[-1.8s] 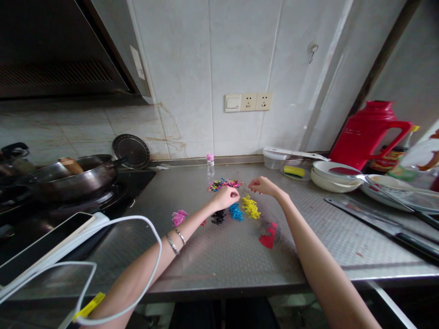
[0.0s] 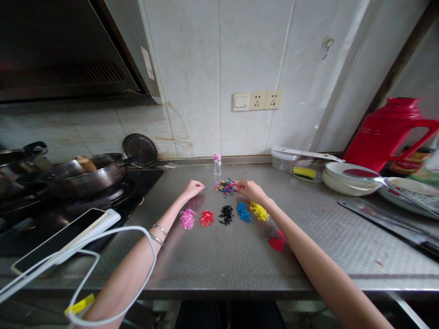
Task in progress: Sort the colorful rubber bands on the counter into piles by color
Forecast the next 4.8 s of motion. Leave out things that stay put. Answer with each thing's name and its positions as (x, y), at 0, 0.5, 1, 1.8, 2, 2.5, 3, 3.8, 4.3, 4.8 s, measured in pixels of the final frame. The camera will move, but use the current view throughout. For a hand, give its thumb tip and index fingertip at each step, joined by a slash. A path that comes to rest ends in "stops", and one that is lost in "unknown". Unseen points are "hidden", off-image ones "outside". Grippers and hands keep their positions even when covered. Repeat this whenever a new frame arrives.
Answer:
yellow rubber band: (238, 188) (254, 193) hidden hidden hidden hidden hidden hidden hidden hidden
pink rubber band: hidden hidden (218, 188) (205, 191) (195, 204) (190, 209) hidden hidden hidden hidden
red rubber band: hidden hidden hidden hidden hidden hidden (236, 192) (210, 208) hidden hidden
left hand: (204, 187)/(205, 189) (208, 188)/(209, 190) (217, 190)/(218, 190) (204, 193)/(204, 194) (194, 205)/(194, 206) (190, 208)/(191, 209) (193, 204)/(194, 205) (195, 201)/(195, 204) (198, 200)/(199, 202) (211, 190)/(211, 189)
right hand: (239, 190)/(236, 188) (258, 194)/(252, 193) (258, 190)/(254, 192) (257, 191)/(254, 193) (256, 192)/(253, 194) (249, 192)/(245, 191) (239, 193)/(238, 195) (213, 207)/(210, 208) (223, 194)/(219, 194) (248, 185)/(245, 184)

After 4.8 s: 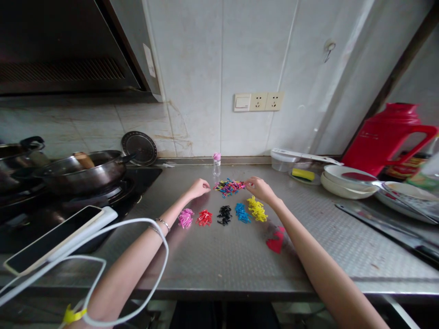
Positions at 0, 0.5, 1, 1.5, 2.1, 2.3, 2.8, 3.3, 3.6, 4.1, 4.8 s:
red rubber band: hidden (215, 188) (210, 186) (204, 206) hidden hidden hidden hidden hidden hidden hidden
black rubber band: hidden hidden hidden hidden hidden hidden hidden hidden (246, 188) (247, 186) (232, 197)
left hand: (210, 190)/(210, 189) (214, 187)/(214, 189) (210, 185)/(211, 187) (204, 205)/(204, 206) (205, 206)/(204, 208) (206, 204)/(205, 207) stops
right hand: (247, 186)/(244, 185) (250, 185)/(247, 186) (251, 186)/(247, 186) (251, 189)/(248, 187) (247, 188)/(246, 188) (247, 188)/(247, 189) (247, 183)/(247, 184) (246, 184)/(246, 186) (245, 186)/(246, 190) (247, 184)/(247, 187) (232, 194)/(232, 198)

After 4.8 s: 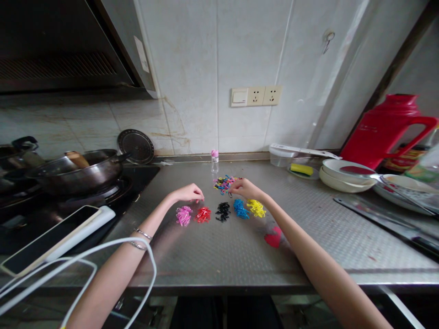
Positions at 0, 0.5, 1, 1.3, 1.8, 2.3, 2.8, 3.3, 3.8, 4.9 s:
pink rubber band: hidden hidden (247, 186) (246, 186) (206, 192) (189, 200) hidden hidden hidden hidden
left hand: (204, 199)/(203, 203) (204, 199)/(203, 203) (202, 194)/(203, 197) (202, 193)/(202, 197) (194, 188)/(195, 191) (194, 189)/(195, 192) (207, 191)/(209, 192) (223, 193)/(223, 193) (221, 191)/(222, 194) (220, 188)/(222, 186)
right hand: (230, 191)/(230, 194) (238, 187)/(237, 188) (249, 189)/(246, 187) (249, 188)/(245, 187) (210, 192)/(205, 191) (194, 203)/(187, 201) (249, 182)/(245, 181) (250, 184)/(247, 183) (250, 185)/(247, 183) (244, 186)/(239, 184)

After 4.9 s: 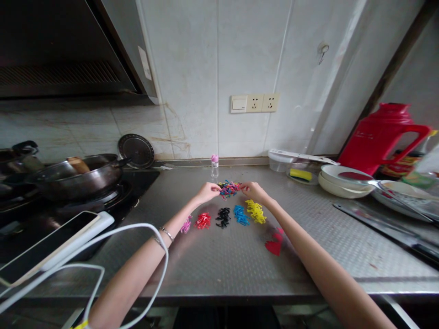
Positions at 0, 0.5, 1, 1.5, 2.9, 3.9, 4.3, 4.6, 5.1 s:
pink rubber band: hidden hidden hidden (220, 196) (207, 196) hidden hidden hidden hidden
red rubber band: hidden hidden hidden hidden hidden hidden hidden (236, 192) (223, 197)
left hand: (220, 193)/(222, 191) (213, 194)/(216, 192) (214, 195)/(216, 194) (219, 198)/(221, 198) (205, 197)/(205, 198) (202, 197)/(203, 197) (219, 195)/(221, 196) (214, 193)/(216, 194) (212, 193)/(214, 194)
right hand: (244, 191)/(239, 190) (238, 193)/(232, 191) (242, 190)/(236, 188) (246, 201)/(236, 202) (245, 192)/(239, 192) (236, 194)/(234, 194) unknown

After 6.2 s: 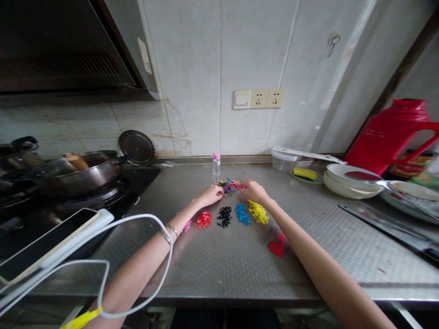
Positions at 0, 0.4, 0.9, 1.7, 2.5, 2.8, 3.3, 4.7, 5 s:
red rubber band: (224, 195) (212, 196) (204, 212) hidden hidden hidden hidden hidden hidden
red rubber band: hidden hidden (229, 192) (210, 211) hidden hidden hidden hidden hidden
left hand: (222, 196)/(224, 197) (210, 197)/(212, 199) (202, 213)/(204, 214) (202, 195)/(203, 197) (213, 192)/(214, 191) (216, 190)/(217, 191) (234, 193)/(235, 195) (202, 186)/(202, 187) (199, 187)/(199, 188)
right hand: (240, 189)/(238, 188) (236, 191)/(233, 190) (233, 194)/(229, 192) (211, 211)/(208, 211) (241, 182)/(239, 183) (247, 183)/(245, 184) (252, 183)/(250, 184) (248, 188)/(248, 189) (251, 186)/(251, 187)

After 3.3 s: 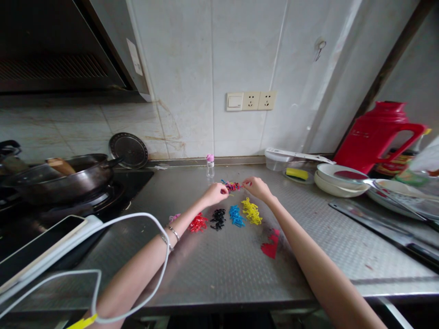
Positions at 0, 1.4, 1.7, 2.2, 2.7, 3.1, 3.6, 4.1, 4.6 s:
red rubber band: hidden hidden (242, 187) (242, 187) (242, 186) (193, 203) (196, 205) hidden hidden
left hand: (228, 195)/(229, 197) (195, 189)/(196, 189) (192, 190)/(193, 191) (193, 193)/(193, 194) (192, 192)/(193, 194) (191, 193)/(193, 194) (191, 193)/(193, 195) (193, 192)/(195, 193) (214, 195)/(216, 194)
right hand: (245, 185)/(243, 185) (242, 190)/(242, 190) (245, 188)/(245, 188) (246, 188)/(247, 188) (243, 185)/(245, 186) (193, 204)/(192, 204) (198, 207)/(195, 206) (233, 192)/(231, 191) (238, 192)/(236, 191)

